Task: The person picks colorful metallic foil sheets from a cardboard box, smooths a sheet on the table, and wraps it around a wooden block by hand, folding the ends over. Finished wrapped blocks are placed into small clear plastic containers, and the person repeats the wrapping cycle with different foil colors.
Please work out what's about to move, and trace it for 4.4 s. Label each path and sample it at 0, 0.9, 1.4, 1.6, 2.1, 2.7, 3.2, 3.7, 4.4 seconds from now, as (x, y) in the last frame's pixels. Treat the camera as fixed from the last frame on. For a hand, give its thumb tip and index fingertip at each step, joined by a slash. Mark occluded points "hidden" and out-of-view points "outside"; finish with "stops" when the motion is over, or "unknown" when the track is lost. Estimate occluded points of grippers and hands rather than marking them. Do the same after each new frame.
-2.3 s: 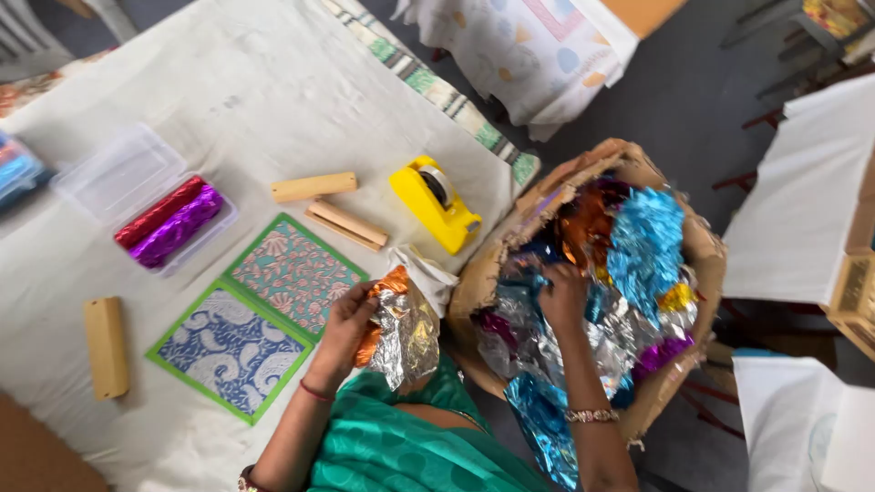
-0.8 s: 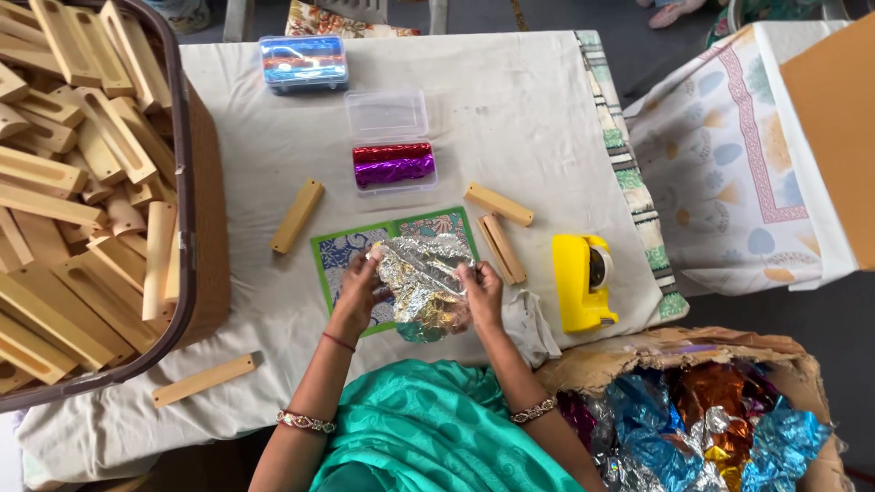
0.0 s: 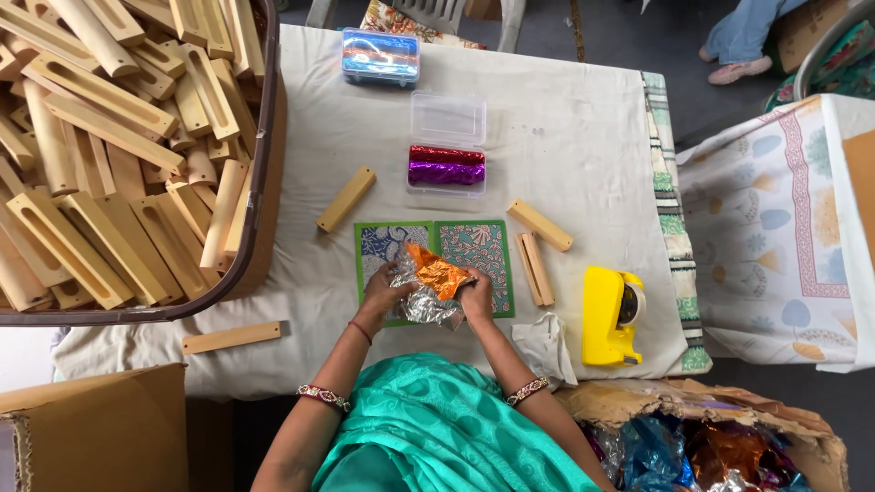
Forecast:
orange and silver foil sheet: (431, 284) (429, 276) (428, 295) (443, 298) (433, 282) (440, 281) (432, 262) (435, 276) (397, 305)
cardboard box of clear plastic containers: (93, 437) (93, 437) (93, 437) (93, 437) outside outside outside outside (90, 447)
left hand: (413, 282)/(402, 260) (393, 294)/(386, 291) (388, 277)/(388, 279) (371, 288)/(360, 275) (55, 488)/outside (126, 471)/(117, 490) outside outside (418, 334)/(426, 315)
right hand: (456, 280)/(453, 269) (446, 237)/(452, 240) (454, 261)/(465, 268) (461, 255)/(467, 258) (451, 251)/(456, 252) (451, 245)/(461, 243) (445, 231)/(456, 231) (440, 242)/(457, 240) (432, 265)/(440, 268)

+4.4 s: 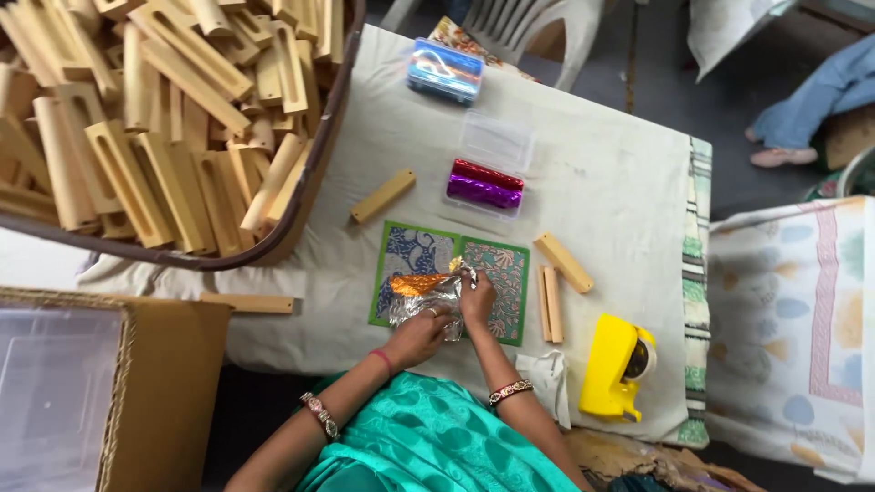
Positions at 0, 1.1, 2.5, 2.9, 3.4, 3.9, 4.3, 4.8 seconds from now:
two-piece wooden block: (550, 303) (550, 303) (549, 290) (555, 294) (547, 288) (545, 284) (423, 269) (419, 264)
left hand: (443, 331)/(452, 315) (416, 287)/(414, 255) (441, 316)/(436, 273) (441, 317)/(436, 274) (440, 318)/(435, 274) (440, 318)/(435, 274) (434, 321)/(424, 283) (398, 292)/(385, 255)
right hand: (465, 271)/(472, 275) (430, 291)/(452, 266) (542, 305)/(554, 297) (554, 304)/(563, 303) (533, 300)/(556, 286) (533, 295)/(555, 284) (433, 285)/(426, 259) (423, 285)/(414, 259)

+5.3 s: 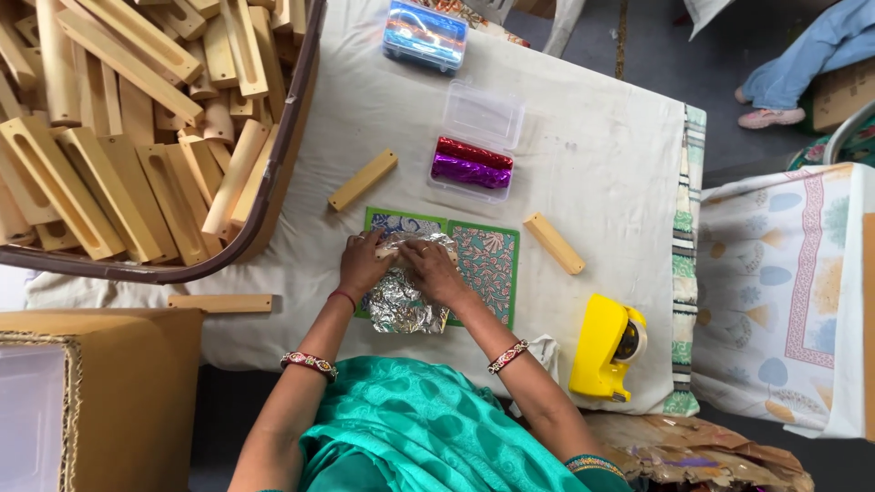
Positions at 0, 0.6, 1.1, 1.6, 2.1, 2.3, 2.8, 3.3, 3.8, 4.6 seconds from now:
left hand: (398, 254)/(382, 229) (399, 260)/(387, 231) (397, 270)/(397, 246) (390, 275)/(397, 263) (385, 295)/(388, 291) (370, 297)/(373, 294) (402, 272)/(405, 256) (400, 276)/(402, 255) (402, 275)/(400, 259) (395, 291)/(395, 267)
right hand: (408, 274)/(398, 250) (438, 269)/(443, 222) (436, 276)/(442, 258) (452, 251)/(455, 243) (435, 280)/(435, 261) (433, 281)/(433, 260) (431, 275)/(436, 255) (428, 279)/(432, 261) (428, 282)/(431, 263) (427, 289)/(431, 271)

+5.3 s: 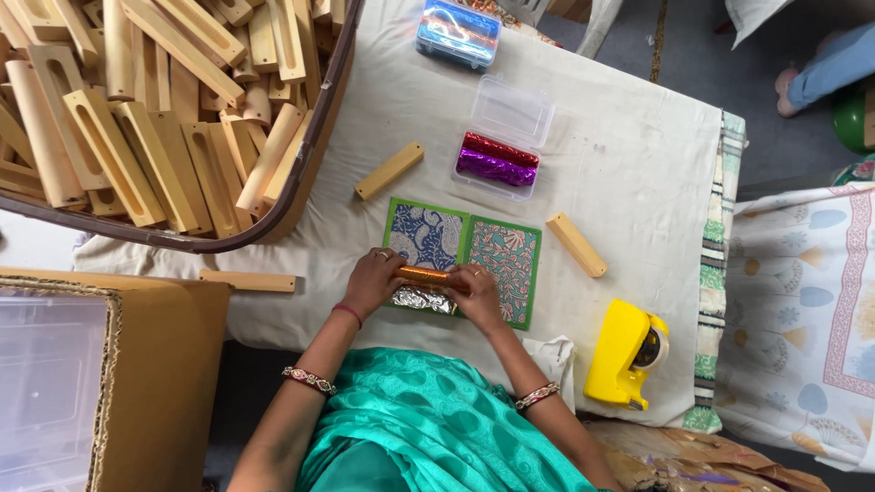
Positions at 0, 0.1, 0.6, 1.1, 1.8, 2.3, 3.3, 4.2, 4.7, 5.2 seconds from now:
orange and silver foil sheet: (424, 288) (427, 288) (430, 286) (428, 288) (428, 291) (436, 310) (418, 313) (419, 311) (416, 304) (406, 295)
left hand: (402, 281)/(403, 264) (401, 280)/(402, 265) (402, 279)/(404, 262) (398, 284)/(400, 267) (401, 289)/(407, 269) (404, 307)/(416, 300) (381, 301)/(401, 291) (380, 299)/(401, 289) (379, 294)/(399, 283) (370, 286)/(389, 276)
right hand: (445, 290)/(452, 276) (453, 285)/(460, 266) (460, 296)/(473, 302) (494, 288)/(499, 291) (466, 287)/(467, 278) (488, 278)/(469, 276) (501, 318)/(492, 293) (470, 340)/(465, 311) (467, 317)/(481, 313) (484, 297)/(483, 296)

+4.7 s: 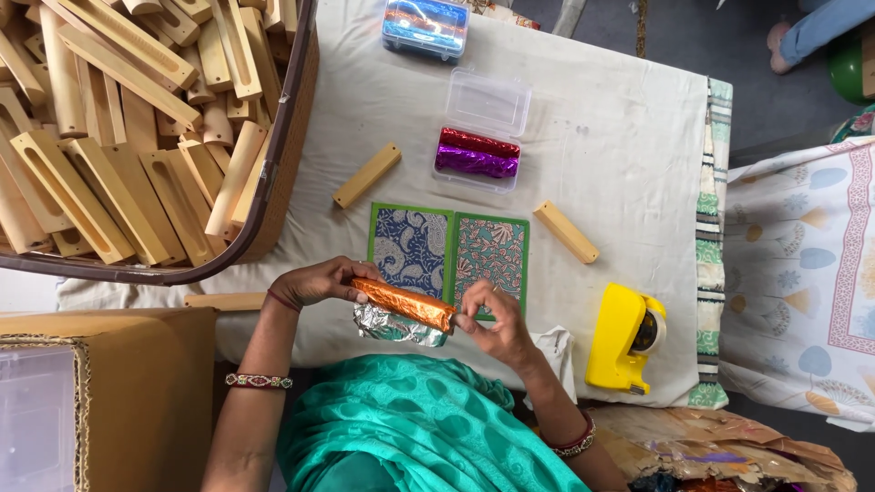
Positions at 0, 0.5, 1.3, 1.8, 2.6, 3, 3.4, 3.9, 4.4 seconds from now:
orange and silver foil sheet: (403, 312) (394, 302) (411, 307) (419, 315) (401, 312) (401, 326) (408, 330) (408, 329) (410, 316)
left hand: (364, 306)/(386, 291) (356, 298)/(376, 285) (376, 302)/(395, 289) (384, 307)/(404, 296) (365, 307)/(387, 291) (364, 310)/(389, 289) (371, 310)/(396, 290) (369, 311)/(394, 291) (366, 299)/(389, 275)
right hand: (455, 320)/(469, 315) (471, 299)/(470, 297) (476, 302)/(471, 275) (477, 310)/(473, 309) (447, 326)/(445, 320) (471, 370)/(464, 345) (456, 371)/(444, 344) (451, 364)/(446, 342) (467, 348)/(470, 345)

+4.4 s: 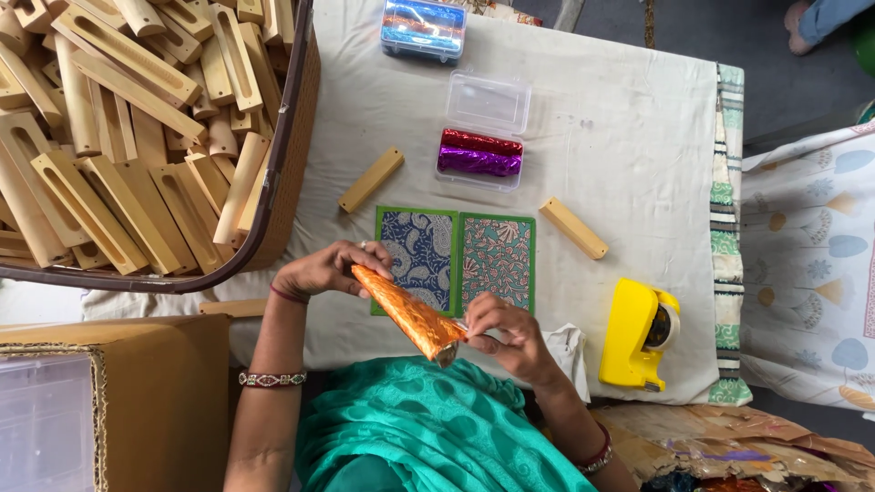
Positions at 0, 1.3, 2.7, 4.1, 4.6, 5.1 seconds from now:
orange and silver foil sheet: (412, 317) (436, 291) (422, 258) (436, 261) (436, 269) (428, 271)
left hand: (369, 302)/(391, 277) (402, 287)/(415, 273) (409, 292)/(412, 291) (409, 254)/(413, 246) (416, 267)/(419, 250) (417, 275)/(412, 253)
right hand: (468, 348)/(471, 345) (494, 289)/(496, 283) (447, 256)/(446, 237) (459, 267)/(455, 245) (456, 275)/(455, 258) (447, 282)/(449, 267)

